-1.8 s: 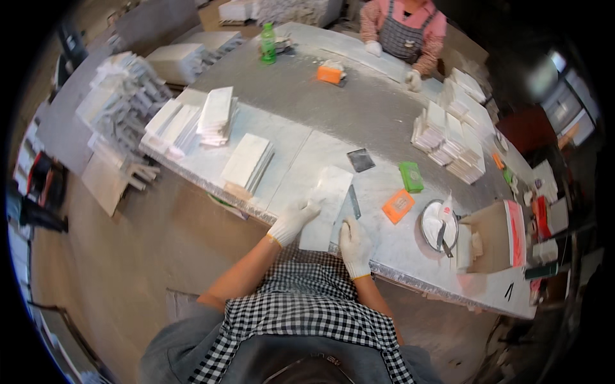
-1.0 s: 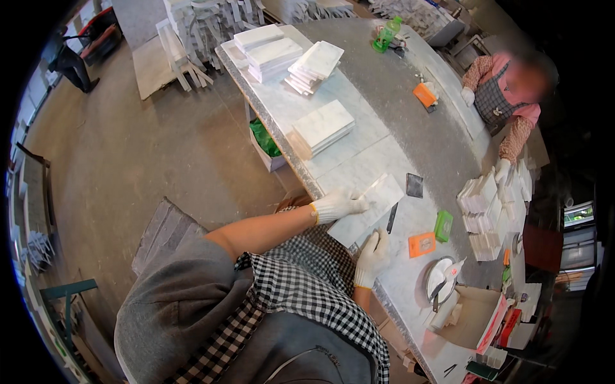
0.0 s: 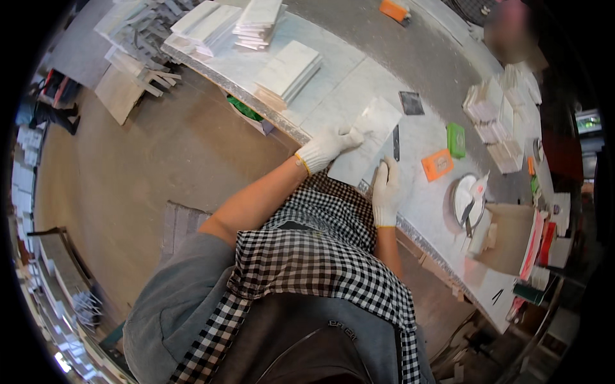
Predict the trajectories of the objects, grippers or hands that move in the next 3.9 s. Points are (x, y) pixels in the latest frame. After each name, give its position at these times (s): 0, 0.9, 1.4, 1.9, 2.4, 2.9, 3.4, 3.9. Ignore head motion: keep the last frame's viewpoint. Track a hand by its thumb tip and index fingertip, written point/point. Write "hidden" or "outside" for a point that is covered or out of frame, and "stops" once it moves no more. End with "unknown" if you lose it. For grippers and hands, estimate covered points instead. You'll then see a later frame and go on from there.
white marble tile with dark veins: (356, 156) (350, 163) (355, 145) (351, 134) (331, 120) (279, 68) (289, 68) (293, 68)
left hand: (361, 139)/(363, 141) (358, 138)/(359, 144) (353, 122)/(361, 121) (342, 102)/(350, 106) (328, 87)/(337, 95) (291, 38)/(282, 40) (299, 54)/(282, 55) (345, 107)/(347, 105)
right hand: (384, 166)/(386, 158) (369, 147)/(386, 127) (379, 155)/(390, 141) (380, 160)/(359, 154) (354, 173)/(350, 170) (369, 166)/(370, 161) (368, 167)/(370, 161) (384, 160)/(380, 154)

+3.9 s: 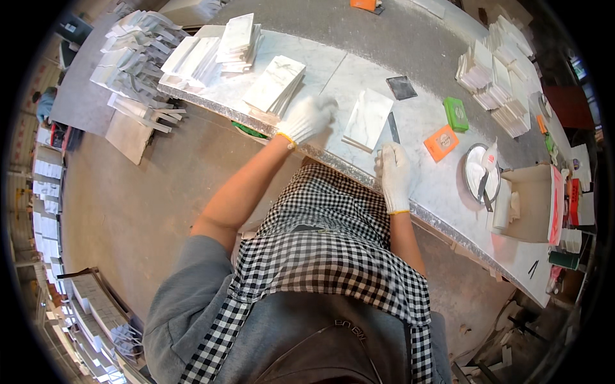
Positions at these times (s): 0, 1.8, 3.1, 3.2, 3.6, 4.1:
plain white marble tile: (368, 119) (354, 130) (271, 77) stops
left hand: (332, 108)/(335, 105) (337, 124)/(346, 130) (291, 83)/(287, 78) (318, 105)/(318, 98) (357, 112)/(352, 118) (350, 120)/(355, 120)
right hand: (385, 149)/(380, 145) (352, 157)/(351, 152) (377, 154)/(375, 145) (376, 153)/(374, 144) (378, 152)/(371, 142) (373, 147)/(374, 139)

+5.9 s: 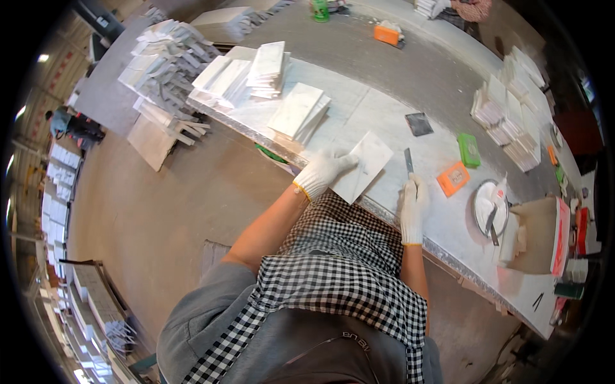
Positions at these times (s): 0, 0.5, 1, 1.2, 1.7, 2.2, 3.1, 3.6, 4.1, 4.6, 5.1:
white marble tile with crossed veins: (361, 167) (291, 110) stops
left hand: (357, 160)/(357, 162) (284, 94)/(283, 99) (289, 102)/(278, 104) (285, 101)/(273, 103) (350, 138)/(347, 124) (373, 167)/(367, 159) stops
right hand: (410, 182)/(407, 177) (395, 186)/(397, 180) (394, 187)/(396, 181) (393, 189)/(394, 182) (393, 187)/(395, 180) (392, 187)/(393, 182) (392, 185)/(394, 180) (394, 184)/(394, 179) (403, 160)/(410, 145) (414, 133)/(431, 122) (417, 120)/(417, 122)

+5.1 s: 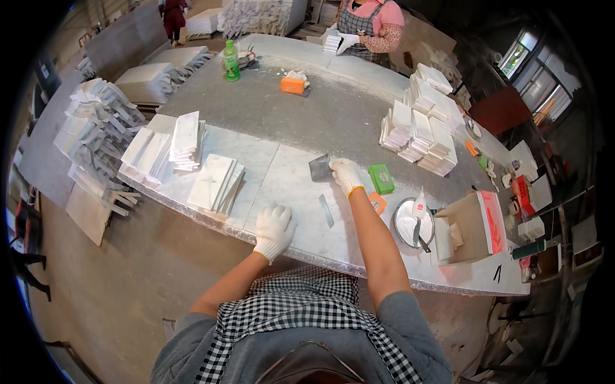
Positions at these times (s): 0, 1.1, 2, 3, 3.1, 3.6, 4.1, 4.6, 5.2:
dark sandpaper square: (321, 168) (299, 142) stops
thin metal blade: (326, 210) (372, 236) (387, 248) stops
left hand: (295, 220)/(289, 217) (310, 222)/(302, 216) (385, 181)/(378, 175) (403, 118)/(404, 127) (405, 119)/(405, 126) (396, 108)/(397, 121) (397, 105)/(399, 123) (393, 107)/(392, 122) (386, 116)/(386, 127)
right hand: (329, 164)/(329, 166) (373, 245)/(372, 237) (397, 209)/(404, 194) (392, 150)/(394, 152) (392, 152)/(394, 153) (390, 153)/(391, 154) (412, 132)/(400, 135) (412, 127)/(399, 130) (401, 124)/(387, 126)

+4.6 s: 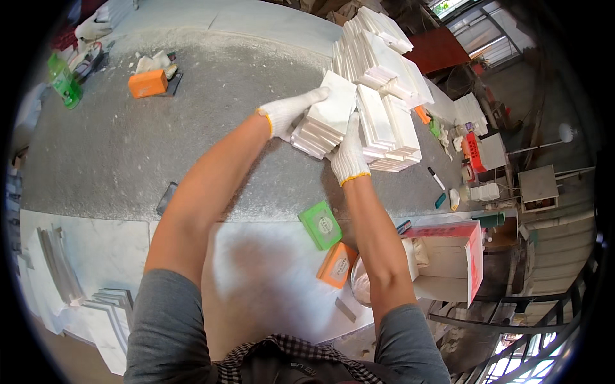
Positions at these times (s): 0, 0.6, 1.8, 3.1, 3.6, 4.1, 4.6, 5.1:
stack of white marble tiles: (325, 115) (318, 126) (224, 299) (254, 332) stops
white marble tile with a gray streak: hidden hidden (343, 157) (319, 122) (307, 122) outside outside outside
left hand: (332, 93)/(324, 108) (320, 113)/(316, 122) (211, 307)/(206, 279) (215, 305)/(216, 293) (193, 296)/(199, 282) (254, 358)/(214, 323) (209, 370)/(211, 351) (203, 379)/(207, 354)
right hand: (358, 115)/(334, 114) (343, 116)/(317, 116) (252, 291)/(238, 271) (305, 126)/(328, 119) (294, 123)/(324, 107) (216, 353)/(269, 254) (287, 355)/(278, 324) (268, 369)/(249, 351)

